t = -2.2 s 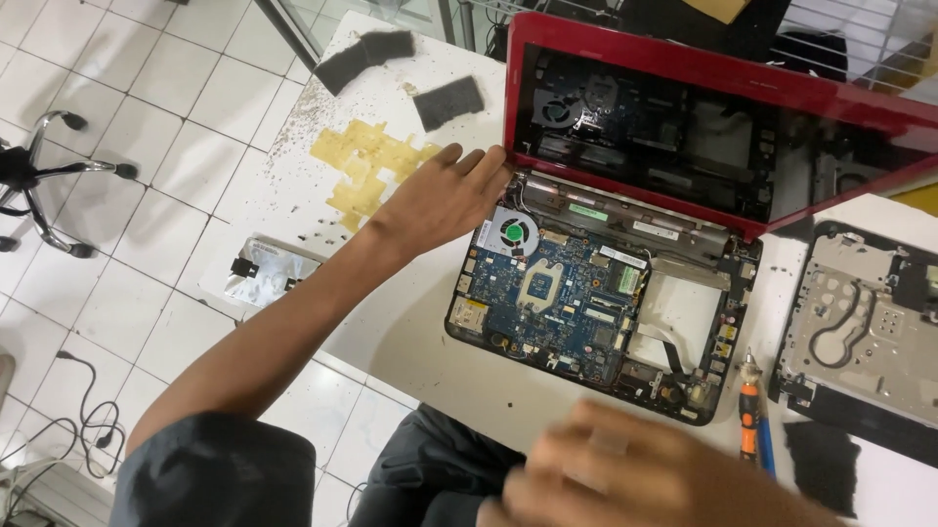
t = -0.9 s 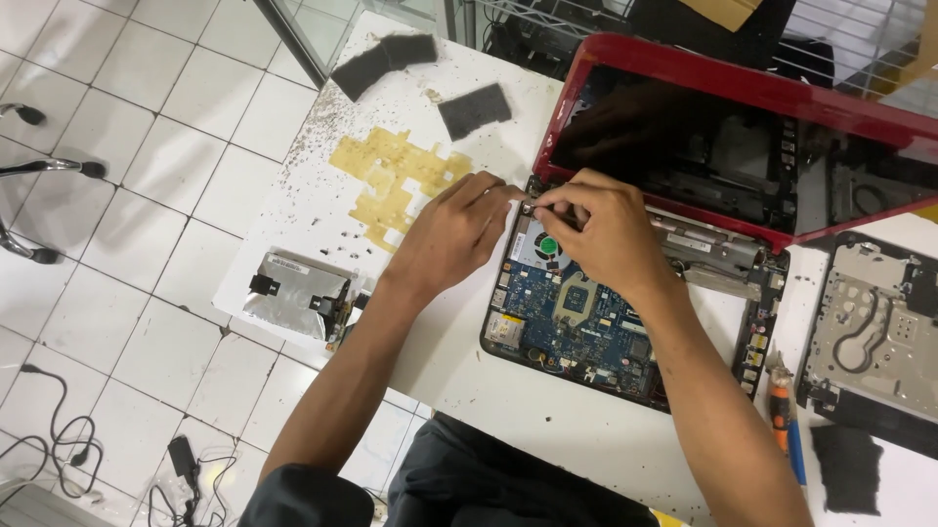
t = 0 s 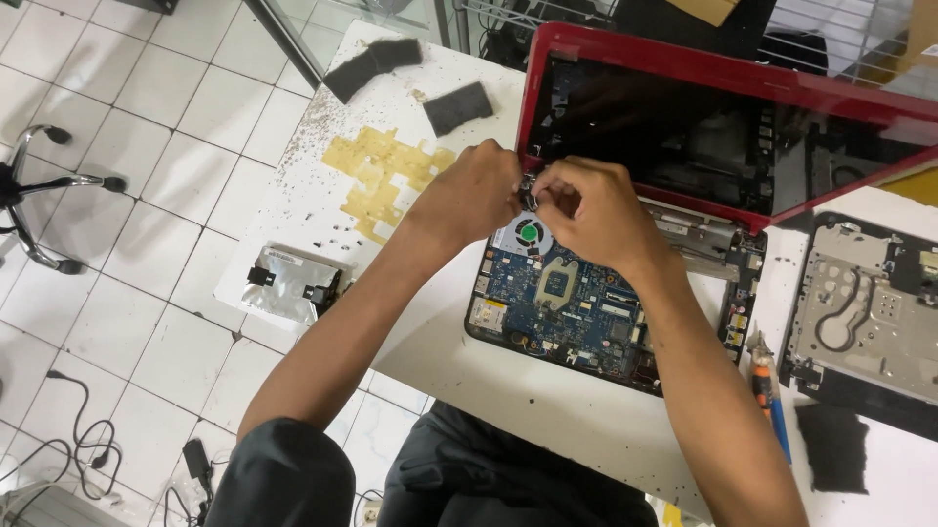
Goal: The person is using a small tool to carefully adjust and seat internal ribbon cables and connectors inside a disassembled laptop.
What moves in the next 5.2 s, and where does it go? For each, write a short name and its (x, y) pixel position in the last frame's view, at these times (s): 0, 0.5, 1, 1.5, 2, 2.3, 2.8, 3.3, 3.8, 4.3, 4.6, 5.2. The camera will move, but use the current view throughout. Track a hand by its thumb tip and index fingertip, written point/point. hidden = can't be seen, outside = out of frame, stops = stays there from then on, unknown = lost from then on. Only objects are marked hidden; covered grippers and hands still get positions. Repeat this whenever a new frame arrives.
thin white laptop cable: (528, 196) (514, 198) (510, 194) (507, 193) (522, 194) (518, 196) hidden hidden hidden hidden hidden (510, 193)
left hand: (501, 197)/(500, 195) (495, 199)/(506, 195) (495, 195)/(509, 187) (494, 199)/(510, 182) (512, 196)/(517, 188) (505, 198)/(508, 199) (506, 199)/(503, 203) (507, 195)/(508, 192) (508, 200)/(505, 193) (515, 195)/(524, 199) (503, 184)/(502, 197) (498, 194)/(498, 185)
right hand: (538, 195)/(535, 196) (541, 213)/(528, 209) (527, 199)/(512, 200) (517, 191)/(525, 191) (532, 180)/(524, 187) (526, 189)/(521, 185) (520, 199)/(513, 189) (515, 201)/(510, 194) (521, 193)/(517, 188) (525, 200)/(517, 194) stops

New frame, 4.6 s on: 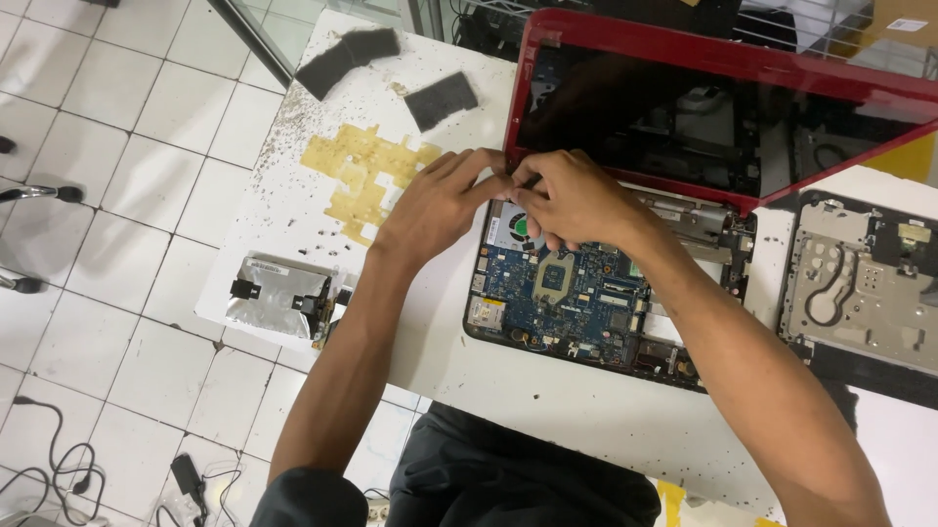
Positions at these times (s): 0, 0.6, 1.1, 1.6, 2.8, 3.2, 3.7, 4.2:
blue-handled craft knife: (773, 395) (773, 395) (773, 395) (773, 395) (773, 395) (773, 395) (758, 385) (804, 392)
thin white laptop cable: hidden (503, 189) (502, 189) (498, 187) (537, 190) (533, 193) stops
left hand: (497, 181)/(497, 194) (493, 191)/(492, 182) (495, 191)/(494, 183) (494, 193)/(493, 188) (517, 197)/(511, 189) (513, 208)/(507, 188) (501, 218)/(494, 189) (499, 215)/(497, 190)
right hand: (517, 198)/(509, 198) (516, 192)/(513, 194) (514, 199)/(520, 209) (513, 211)/(509, 203) outside (806, 428)/(811, 423) (759, 424)/(776, 411) (818, 425)/(829, 402)

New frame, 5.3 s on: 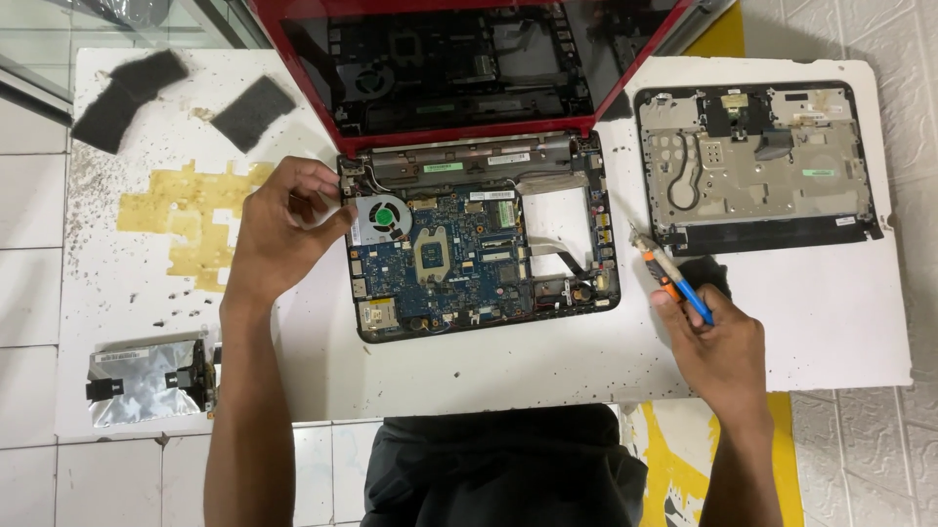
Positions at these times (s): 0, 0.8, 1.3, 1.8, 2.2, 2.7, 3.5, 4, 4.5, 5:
blue-handled craft knife: (684, 288) (407, 156) (410, 155) (356, 172) (350, 175) (347, 178) (370, 141) (420, 120) (393, 143) (371, 158)
thin white laptop cable: (368, 180) (349, 183) (353, 182) (351, 181) (343, 187) (344, 188) (357, 181) (367, 184) (364, 185) (356, 189)
left hand: (353, 213)/(335, 184) (328, 210)/(317, 185) (337, 196)/(320, 179) (323, 200)/(320, 174) (323, 198)/(320, 173) (331, 198)/(323, 175) (333, 203)/(341, 181) (339, 206)/(336, 177) (342, 186)/(341, 173) (334, 188)/(337, 170)
right hand: (658, 298)/(703, 339) (431, 158)/(443, 150) (410, 164)/(440, 134) (372, 187)/(385, 137) (369, 182)/(377, 155) (372, 185)/(378, 169) (384, 158)/(388, 113) (416, 129)/(428, 83) (394, 154)/(404, 110) (379, 165)/(384, 133)

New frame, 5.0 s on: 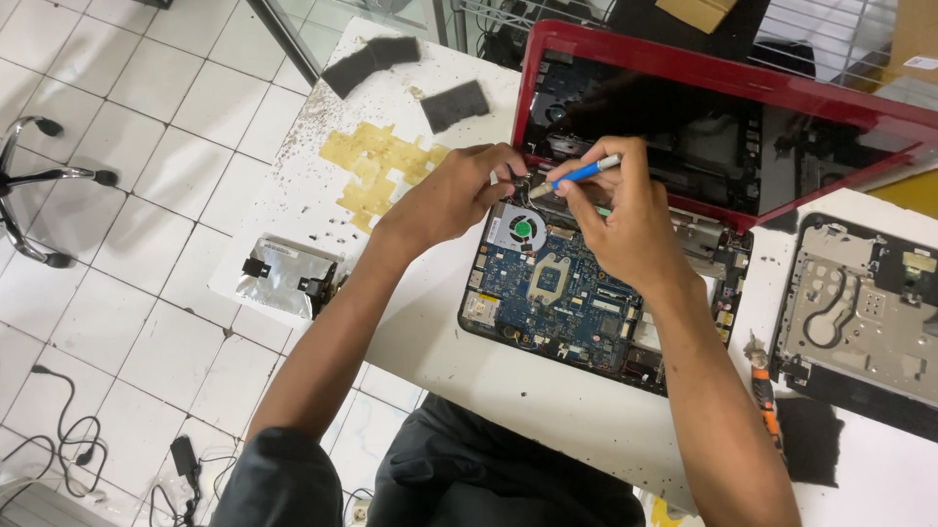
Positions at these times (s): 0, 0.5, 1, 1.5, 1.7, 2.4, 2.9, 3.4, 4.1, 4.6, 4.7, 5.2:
blue-handled craft knife: (573, 176) (572, 177) (567, 181) (564, 180) (560, 183) (610, 151) (627, 156) (645, 155) (679, 149) (728, 143) (713, 143) (647, 161)
left hand: (507, 187)/(517, 175) (507, 192)/(517, 184) (504, 192)/(515, 184) (502, 191)/(512, 183) (503, 192)/(514, 182) (510, 191)/(514, 194) (518, 202)/(528, 195) (497, 193)/(527, 174) (507, 207)/(522, 197) (489, 202)/(506, 205) (477, 201)/(510, 202) (480, 214)/(501, 191)
right hand: (566, 184)/(586, 161) (564, 183)/(583, 163) (561, 188)/(576, 167) (557, 184)/(575, 165) (551, 191)/(565, 173) (594, 157)/(628, 134) (610, 160)/(647, 128) (628, 163)/(662, 136) (657, 149)/(705, 134) (700, 139)/(766, 124) (683, 140)/(744, 120) (625, 167)/(662, 134)

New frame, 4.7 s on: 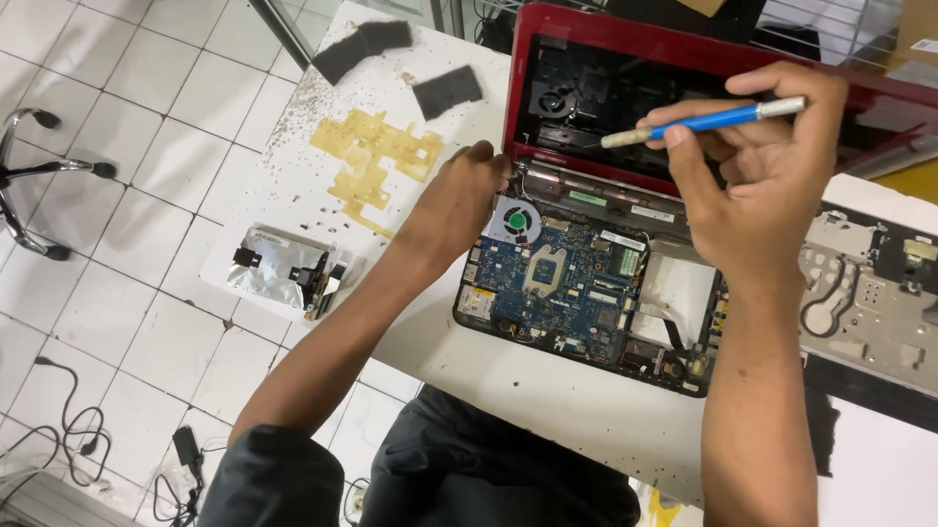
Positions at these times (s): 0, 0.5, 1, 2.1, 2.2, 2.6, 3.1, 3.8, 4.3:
blue-handled craft knife: (703, 123) (637, 143) (581, 154) (554, 175) stops
left hand: (468, 188)/(502, 189) (472, 202)/(493, 179) (493, 185)/(501, 185) (488, 181)/(493, 174) (491, 184)/(494, 176) (497, 188)/(492, 177) (500, 191)/(492, 181) (495, 188)/(491, 182) (496, 183)/(497, 177)
right hand: (672, 120)/(734, 98) (615, 150)/(652, 115) (561, 154)/(593, 144) (540, 170)/(562, 167) (540, 170)/(558, 170) (537, 173)/(555, 172) (541, 172)/(559, 171) stops

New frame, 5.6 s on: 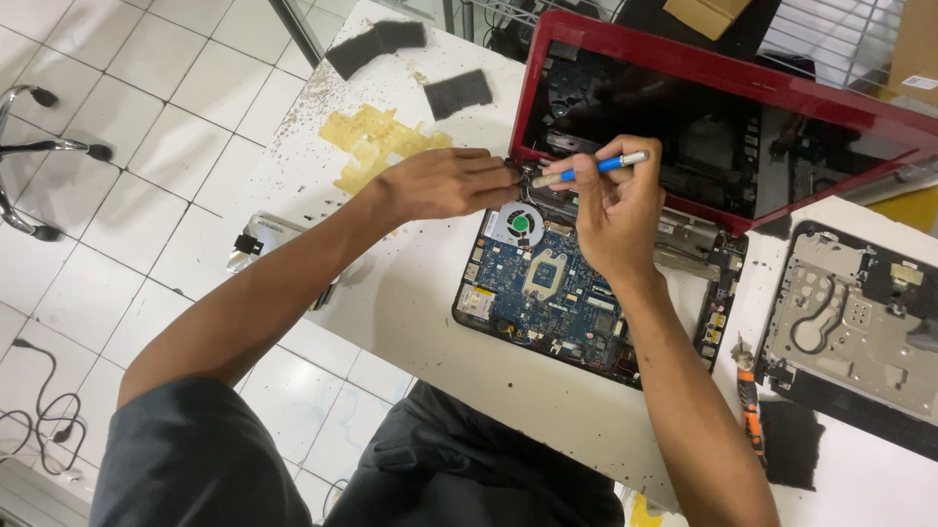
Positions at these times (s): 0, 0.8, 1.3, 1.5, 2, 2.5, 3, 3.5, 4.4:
blue-handled craft knife: (589, 168) (586, 170) (578, 175) (573, 176) (559, 183) (551, 193) (564, 181) (569, 178) (592, 173)
left hand: (508, 200)/(507, 196) (504, 194)/(509, 196) (508, 203)/(500, 179) (510, 204)/(501, 177) (506, 202)/(499, 176) (507, 202)/(498, 176) (501, 198)/(497, 174) (497, 185)/(496, 170) (496, 192)/(517, 178)
right hand: (581, 158)/(598, 152) (575, 160)/(593, 150) (569, 165)/(582, 157) (566, 167)/(576, 158) (548, 178)/(558, 173) (535, 193)/(543, 191) (550, 181)/(558, 178) (552, 175)/(560, 172) (574, 163)/(558, 174)

